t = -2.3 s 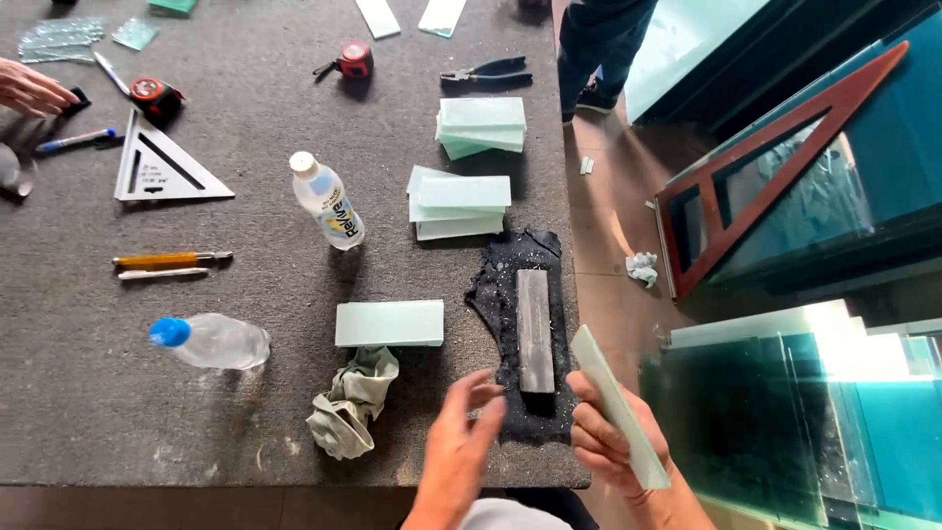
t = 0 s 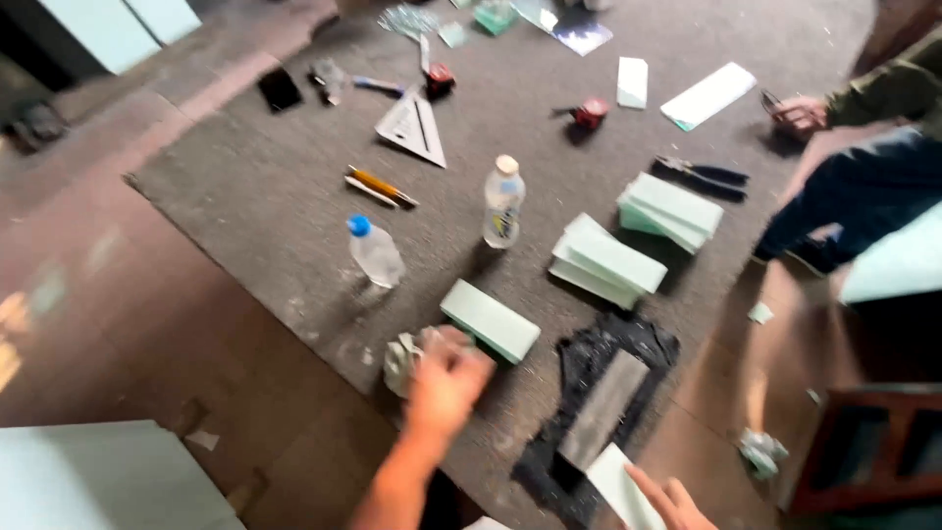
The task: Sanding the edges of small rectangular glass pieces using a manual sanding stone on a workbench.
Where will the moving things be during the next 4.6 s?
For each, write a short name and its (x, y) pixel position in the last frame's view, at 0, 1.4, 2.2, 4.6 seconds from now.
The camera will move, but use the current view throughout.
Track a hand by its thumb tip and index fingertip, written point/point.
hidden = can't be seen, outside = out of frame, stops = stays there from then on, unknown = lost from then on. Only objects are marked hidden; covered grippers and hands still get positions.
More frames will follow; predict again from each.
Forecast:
rectangular pale green glass piece: (624, 490) (677, 520) (641, 476) hidden
clear water bottle with blue cap: (375, 253) (544, 479) (595, 411) hidden
left hand: (479, 359)/(469, 346) (557, 487)/(526, 455) (624, 415)/(580, 399) unknown
right hand: (628, 525)/(630, 464) outside/(671, 489) (636, 506)/(643, 449) (681, 377)/(689, 335)

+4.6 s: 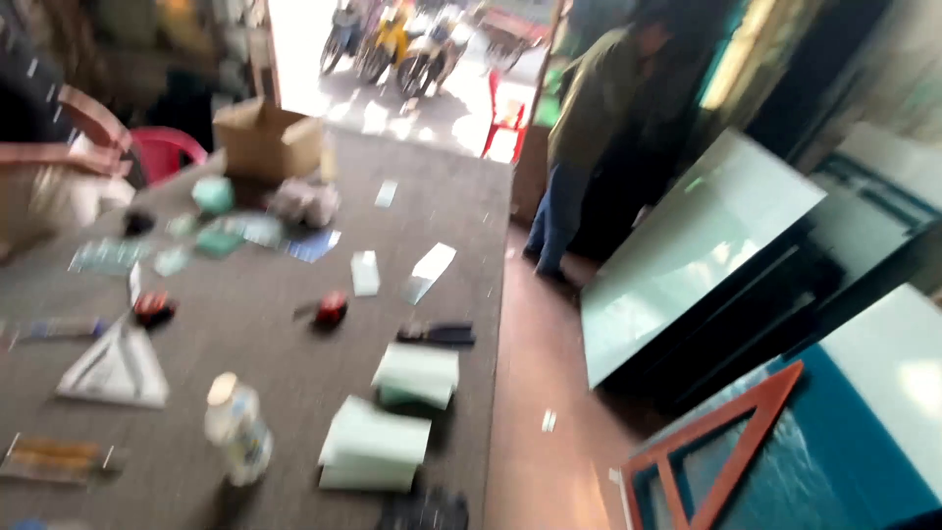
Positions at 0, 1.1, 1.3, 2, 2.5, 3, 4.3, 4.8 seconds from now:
rectangular pale green glass piece: hidden outside outside (465, 518) outside outside outside outside
right hand: (485, 466)/(479, 421) outside outside outside/(460, 509) (499, 518)/outside outside/(454, 522) outside/(447, 519) outside

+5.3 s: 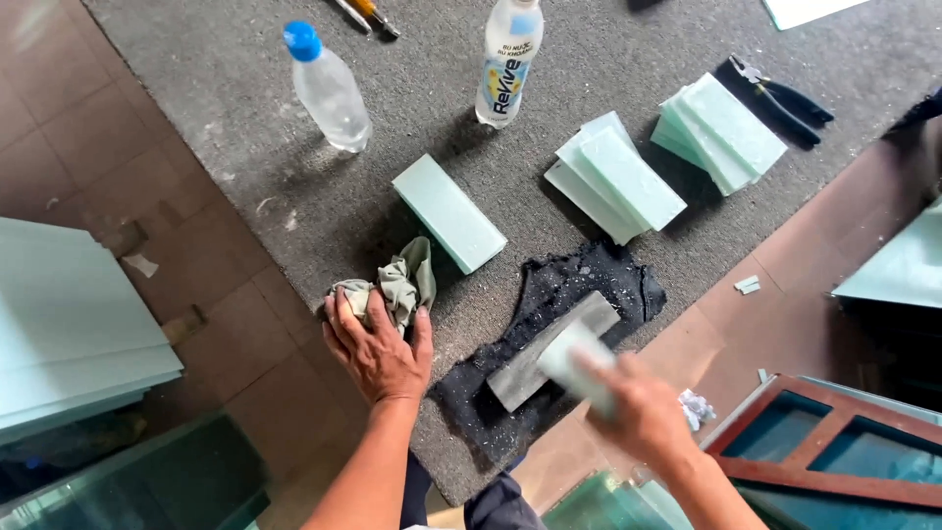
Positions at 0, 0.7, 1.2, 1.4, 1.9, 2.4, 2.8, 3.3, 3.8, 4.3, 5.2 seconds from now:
rectangular pale green glass piece: (580, 367) (573, 366) (594, 353) (587, 355) (591, 357) (599, 353) (572, 367) (609, 349) (608, 344) (630, 348) (570, 418)
left hand: (419, 310)/(375, 291) (416, 308)/(374, 293) (414, 306)/(374, 291) (413, 307)/(374, 293) (415, 308)/(375, 296) (417, 307)/(377, 292) (422, 308)/(378, 292) (424, 311)/(377, 292) (425, 307)/(376, 293) (431, 309)/(374, 291) (365, 250)/(327, 206)
right hand: (590, 420)/(571, 358) (576, 422)/(561, 361) (583, 414)/(574, 349) (585, 409)/(574, 352) (592, 405)/(579, 344) (589, 411)/(578, 348) (585, 413)/(570, 347) (595, 407)/(586, 342) (596, 401)/(594, 334) (599, 373)/(648, 320) (577, 402)/(583, 408)

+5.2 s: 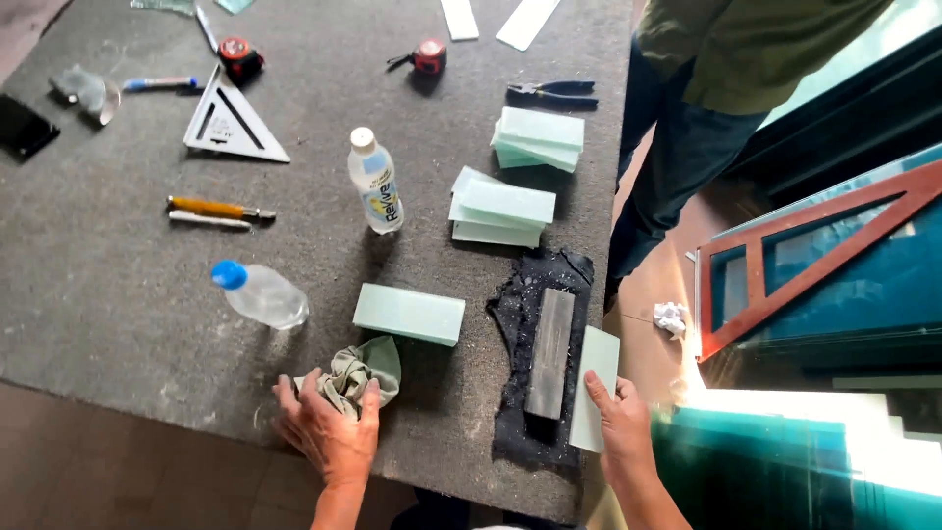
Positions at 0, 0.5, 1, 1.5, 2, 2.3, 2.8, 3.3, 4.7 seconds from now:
rectangular pale green glass piece: (595, 387) (615, 416) (622, 405) (627, 407) (617, 408) (611, 407) (593, 411) (559, 393) (575, 325)
clear water bottle with blue cap: (263, 294) (266, 275) (429, 400) (500, 435) (515, 424) (520, 406) (528, 394) (299, 277) (270, 270)
crumpled grey-green rag: (350, 381) (350, 381) (350, 381) (350, 381) (350, 381) (350, 381) (350, 381) (350, 381) (317, 338)
left hand: (366, 386)/(314, 376) (300, 280)/(248, 260) (454, 414)/(437, 375) (543, 430)/(494, 425) (558, 407)/(507, 423) (559, 385)/(514, 407) (567, 376)/(528, 384) (335, 278)/(261, 264) (318, 344)/(292, 334)
right hand: (590, 372)/(598, 374) (614, 399)/(604, 398) (623, 393)/(614, 385) (625, 393)/(617, 391) (612, 393)/(605, 392) (606, 392)/(600, 393) (591, 396)/(592, 414) (556, 373)/(575, 398) (564, 313)/(580, 335)

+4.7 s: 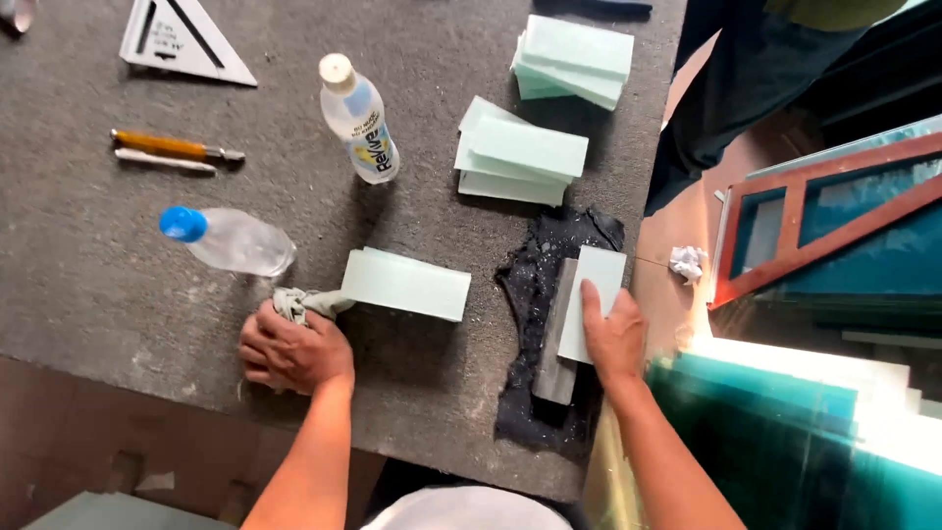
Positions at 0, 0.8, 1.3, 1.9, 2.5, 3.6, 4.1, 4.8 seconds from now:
rectangular pale green glass piece: (592, 303) (594, 309) (584, 366) (593, 312) (582, 366) (585, 358) (581, 376) (603, 397)
crumpled grey-green rag: (297, 314) (294, 314) (287, 318) (290, 312) (290, 312) (294, 315) (294, 314) (297, 349)
left hand: (300, 317)/(269, 308) (292, 294)/(261, 300) (288, 296)/(260, 299) (296, 293)/(262, 297) (306, 292)/(264, 299) (302, 292)/(266, 298) (302, 291)/(265, 297) (538, 419)/(538, 390)
right hand: (581, 292)/(595, 313) (589, 298)/(597, 313) (585, 340)/(598, 338) (592, 301)/(602, 328) (574, 333)/(592, 359) (584, 329)/(593, 348) (579, 356)/(594, 384) (610, 379)/(655, 341)

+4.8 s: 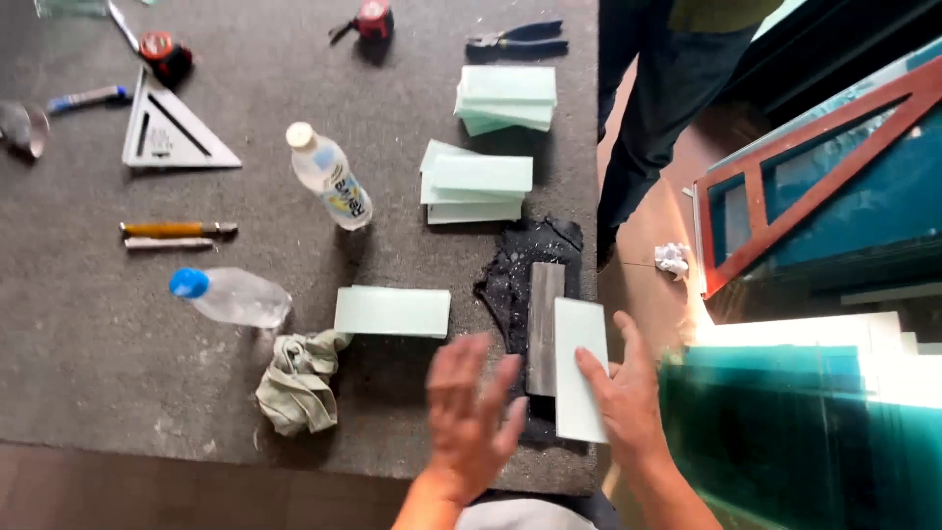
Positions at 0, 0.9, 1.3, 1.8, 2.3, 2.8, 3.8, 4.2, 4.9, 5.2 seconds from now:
rectangular pale green glass piece: (581, 370) (568, 357) (565, 303) (571, 349) (581, 356) (569, 294) (570, 345) (578, 352) (574, 294) (568, 322)
crumpled grey-green rag: (299, 381) (299, 381) (295, 361) (297, 360) (298, 357) (288, 356) stops
left hand: (521, 396)/(509, 362) (485, 385)/(480, 376) (319, 358)/(279, 366) (325, 337)/(288, 356) (333, 340)/(288, 355) stops
right hand: (581, 350)/(619, 312) (573, 337)/(591, 363) (556, 294)/(581, 303) (559, 324)/(580, 333) (564, 332)/(592, 342) (562, 287)/(580, 286) (550, 328)/(578, 331) (555, 325)/(583, 332) (559, 285)/(584, 292) (562, 314)/(581, 313)

